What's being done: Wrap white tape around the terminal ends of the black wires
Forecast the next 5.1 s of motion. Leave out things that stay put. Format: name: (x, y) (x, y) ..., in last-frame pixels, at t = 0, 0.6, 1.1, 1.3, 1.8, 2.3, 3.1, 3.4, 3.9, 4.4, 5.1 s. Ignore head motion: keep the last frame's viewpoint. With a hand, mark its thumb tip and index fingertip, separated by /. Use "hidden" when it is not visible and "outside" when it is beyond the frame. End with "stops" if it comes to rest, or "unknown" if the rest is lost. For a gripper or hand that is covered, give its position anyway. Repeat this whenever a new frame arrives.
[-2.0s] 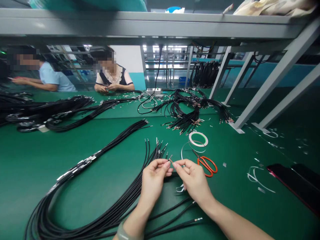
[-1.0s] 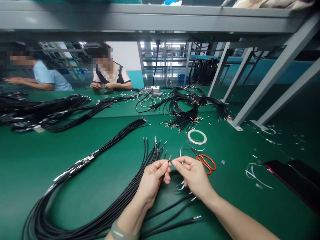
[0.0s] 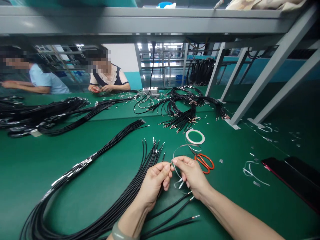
black wire with metal terminal: (171, 163) (169, 164) (169, 166) (169, 166) (172, 170) (166, 188) stops
white tape strip: (174, 157) (180, 157) (179, 155) (178, 154) (176, 155) (179, 154) (182, 147) (174, 152) (177, 152) (180, 149) (173, 153)
left hand: (171, 164)/(173, 169) (172, 168)/(173, 167) (174, 167)/(174, 170) (171, 166)/(174, 169) (176, 171)/(177, 176) (160, 165)/(159, 165) (170, 163)/(169, 159) (172, 162)/(172, 161) (172, 162)/(171, 167) (171, 162)/(170, 169) (169, 164)/(171, 173)
right hand: (176, 157)/(173, 162) (179, 155)/(179, 148) (175, 160)/(179, 149) (174, 160)/(178, 148) (184, 149)/(181, 145) (180, 153)/(177, 146) (181, 154)/(177, 150) (174, 161)/(168, 157) (172, 166)/(166, 159) (173, 168)/(168, 155) (174, 163)/(170, 164)

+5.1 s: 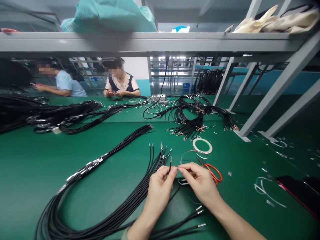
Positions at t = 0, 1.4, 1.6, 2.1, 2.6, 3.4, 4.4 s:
black wire with metal terminal: (170, 165) (179, 173) (179, 171) (178, 172) (174, 166) (177, 170) (180, 170)
white tape strip: (182, 159) (174, 163) (172, 162) (172, 162) (177, 156) (177, 161) (185, 159)
left hand: (177, 170)/(179, 180) (183, 174)/(183, 179) (183, 173)/(180, 175) (179, 176)/(180, 176) (175, 171)/(173, 165) (176, 175)/(178, 169) (178, 177)/(183, 168)
right hand: (181, 169)/(177, 170) (182, 168)/(180, 170) (181, 172)/(178, 166) (182, 167)/(180, 169) (188, 163)/(185, 157) (181, 170)/(180, 173) (182, 168)/(183, 172)

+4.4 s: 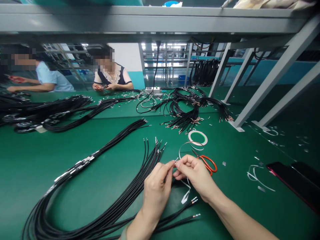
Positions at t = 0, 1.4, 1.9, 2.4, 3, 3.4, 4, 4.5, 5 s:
black wire with metal terminal: (174, 164) (174, 164) (168, 161) (172, 164) stops
left hand: (172, 172)/(177, 163) (172, 171)/(176, 162) (167, 167)/(164, 158) (171, 171)/(173, 163) (172, 171)/(178, 164) (172, 171)/(178, 163) (172, 171)/(174, 161) (173, 171)/(177, 163) (175, 167)/(174, 163)
right hand: (176, 162)/(177, 166) (176, 164)/(177, 167) (174, 178)/(172, 179) (177, 163)/(177, 166) stops

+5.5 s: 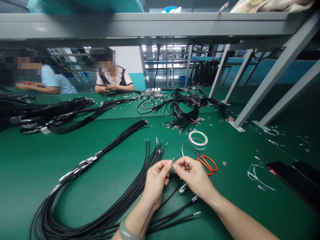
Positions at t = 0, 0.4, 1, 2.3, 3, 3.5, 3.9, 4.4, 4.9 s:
left hand: (172, 162)/(173, 166) (173, 165)/(175, 162) (173, 167)/(174, 160) (172, 170)/(173, 160) (172, 169)/(177, 161) (176, 167)/(175, 161) stops
right hand: (174, 165)/(175, 168) (176, 164)/(176, 166) (180, 161)/(179, 165) (177, 165)/(177, 166) stops

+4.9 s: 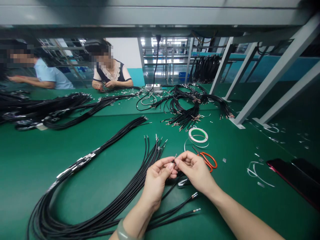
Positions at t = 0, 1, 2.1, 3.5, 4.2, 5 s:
left hand: (176, 165)/(174, 159) (176, 165)/(175, 159) (170, 158)/(171, 161) (174, 161)/(172, 161) stops

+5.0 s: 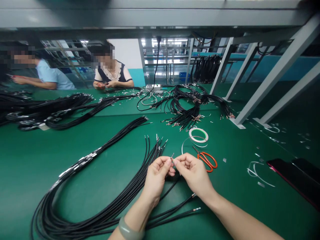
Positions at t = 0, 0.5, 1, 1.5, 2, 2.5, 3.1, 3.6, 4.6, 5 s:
right hand: (174, 161)/(174, 164) (176, 160)/(174, 157) (175, 162)/(175, 165) (176, 160)/(176, 164) (176, 160)/(175, 162) (176, 160)/(175, 162) (175, 160)/(174, 163) stops

